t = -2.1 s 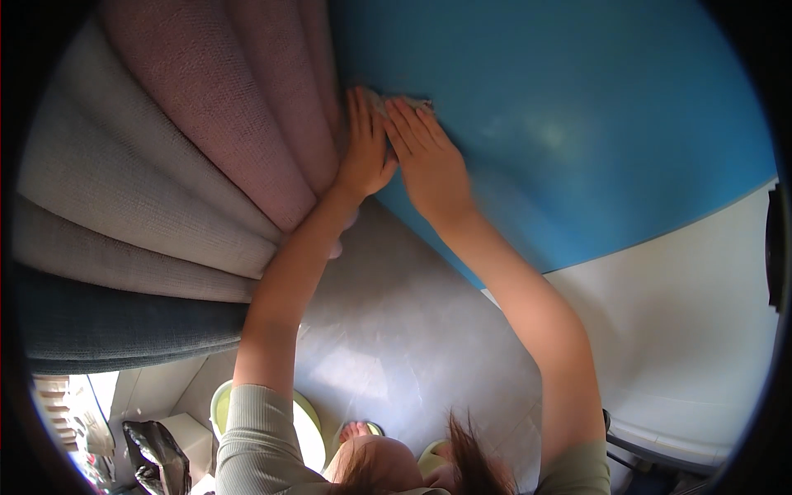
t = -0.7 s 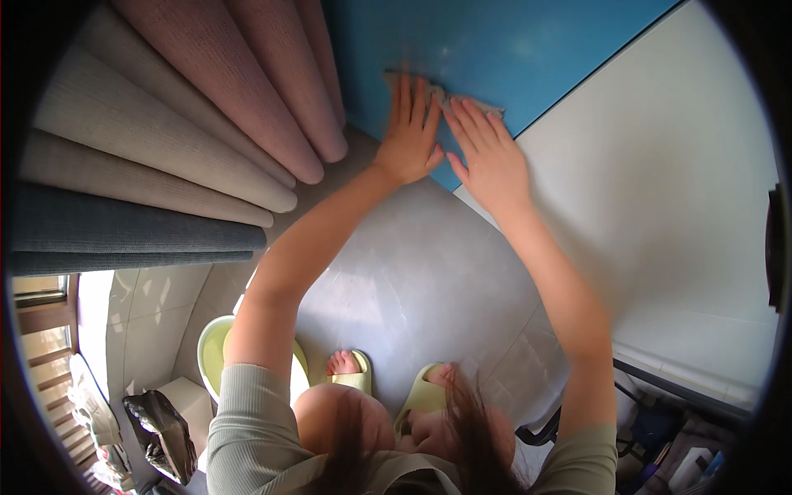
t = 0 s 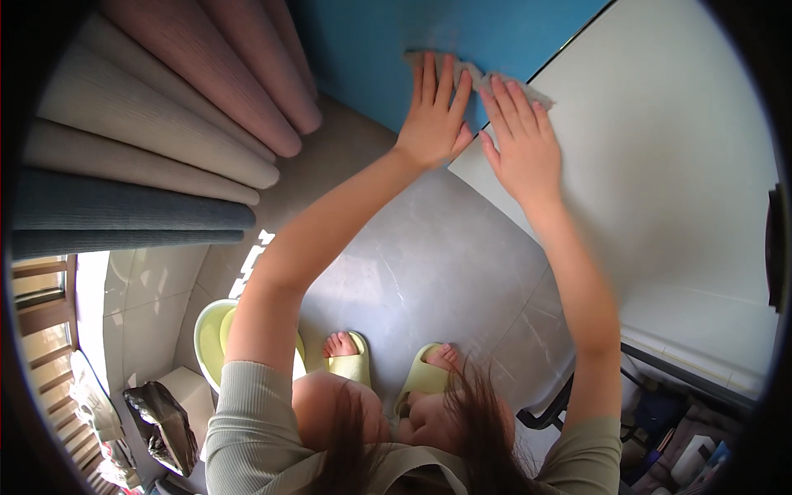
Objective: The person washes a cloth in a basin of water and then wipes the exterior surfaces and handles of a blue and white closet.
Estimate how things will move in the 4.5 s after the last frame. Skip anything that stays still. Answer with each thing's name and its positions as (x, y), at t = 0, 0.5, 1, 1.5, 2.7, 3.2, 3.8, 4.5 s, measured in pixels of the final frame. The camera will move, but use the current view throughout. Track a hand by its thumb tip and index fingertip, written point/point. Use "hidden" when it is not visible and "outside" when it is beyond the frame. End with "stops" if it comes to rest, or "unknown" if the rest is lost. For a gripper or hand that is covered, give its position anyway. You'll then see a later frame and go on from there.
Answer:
gray cleaning cloth: (476, 79) (464, 130) (358, 55) (366, 88) (523, 122) (506, 128) (563, 103) (597, 54)
left hand: (468, 126)/(466, 74) (472, 168)/(454, 129) (384, 87)/(360, 61) (402, 121)/(374, 94) (520, 171)/(511, 116) (480, 153)/(501, 123) (525, 138)/(553, 89) (562, 97)/(584, 30)
right hand: (487, 135)/(488, 91) (471, 170)/(468, 133) (363, 95)/(356, 63) (373, 125)/(368, 95) (517, 167)/(531, 122) (509, 172)/(517, 136) (544, 148)/(572, 108) (581, 102)/(613, 56)

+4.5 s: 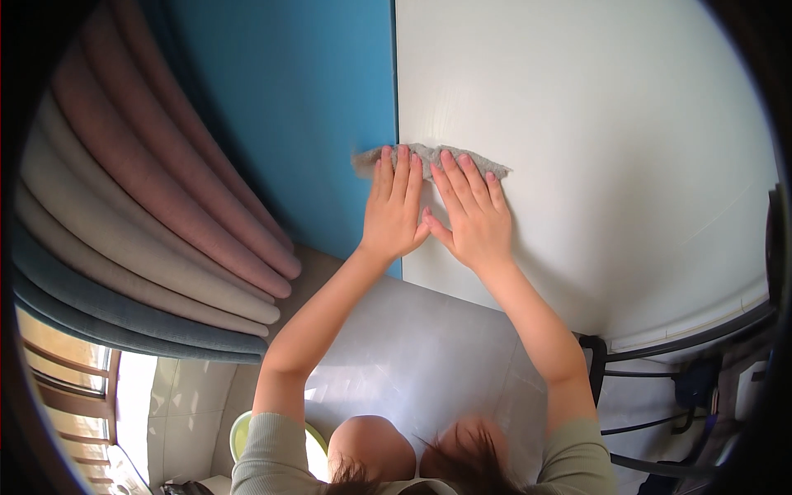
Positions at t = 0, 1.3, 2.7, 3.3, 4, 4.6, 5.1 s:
gray cleaning cloth: (429, 162) (510, 0) hidden hidden hidden (658, 30) (664, 18)
left hand: (426, 203)/(413, 151) (523, 77)/outside unknown
right hand: (426, 207)/(435, 159) (516, 57)/outside unknown

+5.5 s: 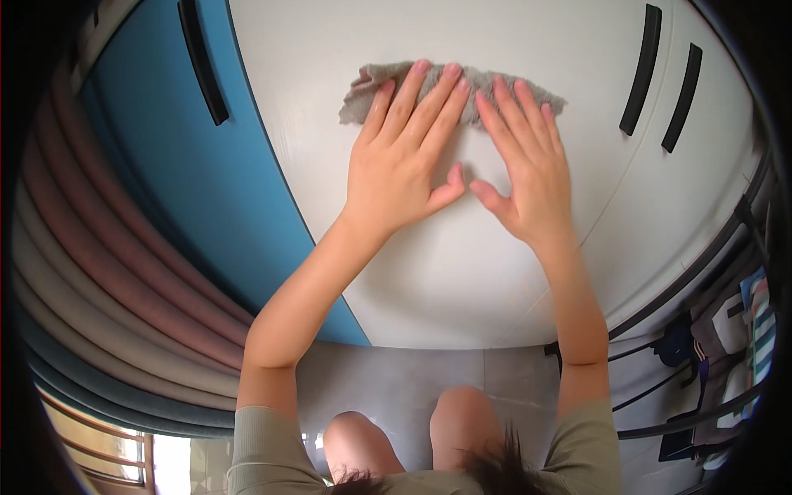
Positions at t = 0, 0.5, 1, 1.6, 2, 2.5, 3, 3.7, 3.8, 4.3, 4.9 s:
gray cleaning cloth: (459, 95) (453, 175) (447, 222) (440, 201) (438, 252) (440, 285) (442, 273) (437, 295) (437, 308) (438, 302) (444, 323)
left hand: (454, 167)/(464, 92) (446, 222)/(450, 163) (443, 260)/(441, 217) (447, 230)/(433, 184) (433, 280)/(435, 246) (442, 302)/(436, 276) (445, 296)/(436, 267) (440, 314)/(431, 289) (441, 325)/(432, 302) (441, 323)/(434, 300) (457, 342)/(438, 322)
right hand: (465, 178)/(479, 104) (451, 224)/(468, 163) (444, 259)/(451, 216) (444, 237)/(451, 189) (440, 285)/(444, 247) (435, 308)/(442, 278) (438, 302)/(444, 271) (437, 317)/(440, 292) (436, 328)/(440, 305) (438, 328)/(438, 304) (447, 346)/(444, 325)

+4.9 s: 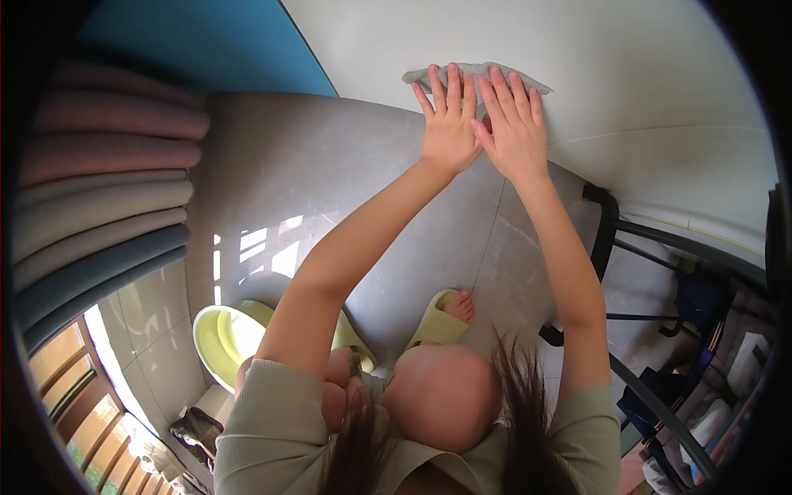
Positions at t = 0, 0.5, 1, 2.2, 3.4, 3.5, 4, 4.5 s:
gray cleaning cloth: (476, 79) (469, 91) (422, 94) (566, 80) hidden (697, 42) hidden hidden
left hand: (486, 120)/(464, 75) (494, 115)/(455, 85) (472, 131)/(454, 102) (534, 97)/(564, 74) unknown
right hand: (473, 119)/(479, 80) (471, 133)/(462, 92) (424, 134)/(406, 96) (543, 117)/(578, 82) unknown

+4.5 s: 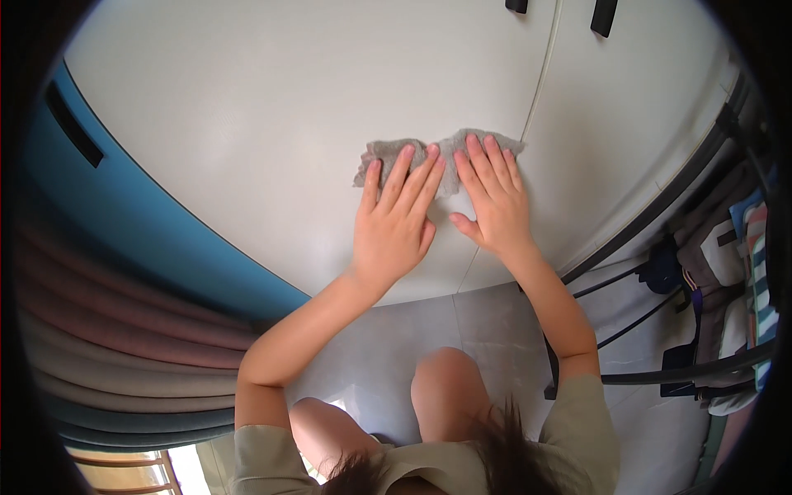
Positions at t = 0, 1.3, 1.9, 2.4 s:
gray cleaning cloth: (441, 162) hidden hidden outside

